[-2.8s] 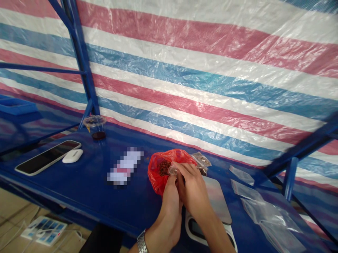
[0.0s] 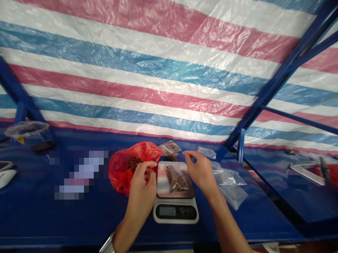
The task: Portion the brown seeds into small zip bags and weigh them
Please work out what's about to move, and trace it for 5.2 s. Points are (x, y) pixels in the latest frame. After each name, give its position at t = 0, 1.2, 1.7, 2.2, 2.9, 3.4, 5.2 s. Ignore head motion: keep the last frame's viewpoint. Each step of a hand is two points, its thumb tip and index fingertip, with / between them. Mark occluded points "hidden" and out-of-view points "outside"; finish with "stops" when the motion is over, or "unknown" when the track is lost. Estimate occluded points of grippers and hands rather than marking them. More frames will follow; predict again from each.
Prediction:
small zip bag of brown seeds: (176, 178) (136, 165) (137, 164) (145, 159) (179, 175) (179, 175) (138, 163)
left hand: (153, 170)/(157, 167) (139, 167)/(144, 163) (139, 166)/(147, 161) (141, 165)/(142, 155) (155, 158)/(161, 167) (149, 157)/(152, 161) (140, 169)/(144, 171)
right hand: (187, 154)/(181, 154) (140, 160)/(134, 155) (142, 160)/(134, 154) (153, 155)/(150, 157) (198, 152)/(194, 146) (220, 155)/(213, 152) (142, 160)/(136, 153)

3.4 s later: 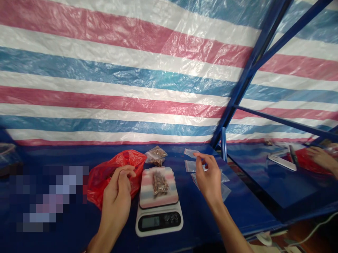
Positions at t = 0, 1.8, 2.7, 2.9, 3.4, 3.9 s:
small zip bag of brown seeds: (160, 183) (118, 176) (120, 175) (127, 170) (157, 183) (157, 183)
left hand: (125, 168)/(132, 172) (119, 182)/(124, 184) (116, 182)/(115, 169) (122, 183)/(123, 167) (128, 181)/(134, 175) (128, 179)/(131, 174)
right hand: (199, 157)/(193, 154) (122, 172)/(117, 165) (124, 166)/(125, 168) (131, 165)/(136, 167) (167, 166)/(164, 164) (174, 162)/(169, 160)

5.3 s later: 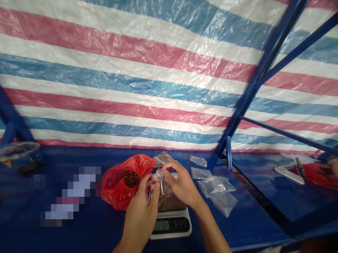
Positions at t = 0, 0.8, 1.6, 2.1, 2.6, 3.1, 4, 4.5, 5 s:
small zip bag of brown seeds: (162, 186) (131, 175) (129, 180) (129, 180) (130, 181) (135, 176) (162, 193) stops
right hand: (164, 170)/(161, 172) (134, 175)/(128, 168) (134, 177)/(128, 171) (136, 179)/(129, 171) (136, 180)/(131, 171) (144, 171)/(141, 166) (169, 174)/(165, 173) (182, 165)/(177, 163) (177, 170)/(172, 169)

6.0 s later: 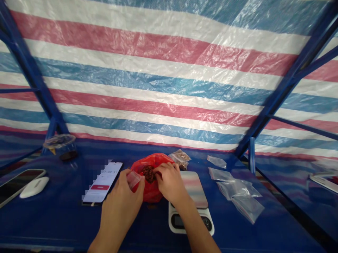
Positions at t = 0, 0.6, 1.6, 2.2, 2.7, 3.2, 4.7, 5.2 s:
small zip bag of brown seeds: (133, 180) (132, 170) (145, 171) (145, 170) (140, 168) (158, 164) (193, 189) (193, 189)
left hand: (139, 177)/(131, 173) (137, 178)/(135, 160) (144, 172)/(148, 168) (147, 172)/(149, 165) (142, 167)/(142, 162) (162, 167)/(154, 147) unknown
right hand: (158, 173)/(151, 172) (163, 179)/(153, 169) (157, 169)/(144, 163) (158, 167)/(144, 161) (156, 166)/(149, 157) (164, 161)/(160, 159) (199, 166)/(192, 164) (201, 163)/(193, 162)

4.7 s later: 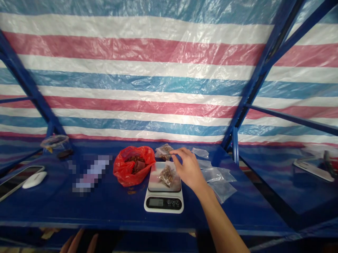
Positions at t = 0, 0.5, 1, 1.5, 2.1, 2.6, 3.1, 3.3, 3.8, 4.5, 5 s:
small zip bag of brown seeds: (167, 176) (167, 176) (168, 177) (163, 177) (154, 166) (136, 156) (136, 159) (134, 157) (154, 159) (162, 175) (162, 175)
right hand: (173, 155)/(168, 154) (175, 153)/(169, 152) (171, 167)/(170, 164) (165, 164)/(164, 166) (161, 157)/(160, 156) (140, 153)/(137, 152) (140, 154)/(135, 154) (138, 154)/(134, 153) (158, 151)/(159, 151) (177, 149)/(176, 149) (170, 147)/(167, 148)

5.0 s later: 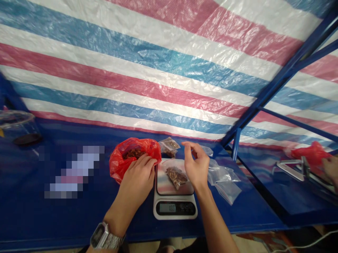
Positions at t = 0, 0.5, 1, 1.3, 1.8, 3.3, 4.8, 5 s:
small zip bag of brown seeds: (176, 177) (175, 174) (177, 165) (168, 164) (163, 165) (169, 175) (161, 145) (161, 145)
empty clear zip bag: (206, 150) (206, 150) (206, 150) (206, 150) (206, 150) (206, 150) (174, 160) (171, 166)
left hand: (152, 166)/(158, 162) (140, 162)/(147, 156) (163, 159)/(163, 155) (165, 155)/(166, 155) (162, 154)/(162, 154) (169, 160)/(169, 163) (176, 170)/(168, 150) (176, 179)/(174, 154)
right hand: (187, 144)/(181, 145) (172, 169)/(172, 163) (175, 163)/(175, 152) (173, 159)/(176, 147) (167, 154)/(165, 155) (169, 161)/(167, 164) (179, 155)/(178, 161) (173, 163)/(173, 170)

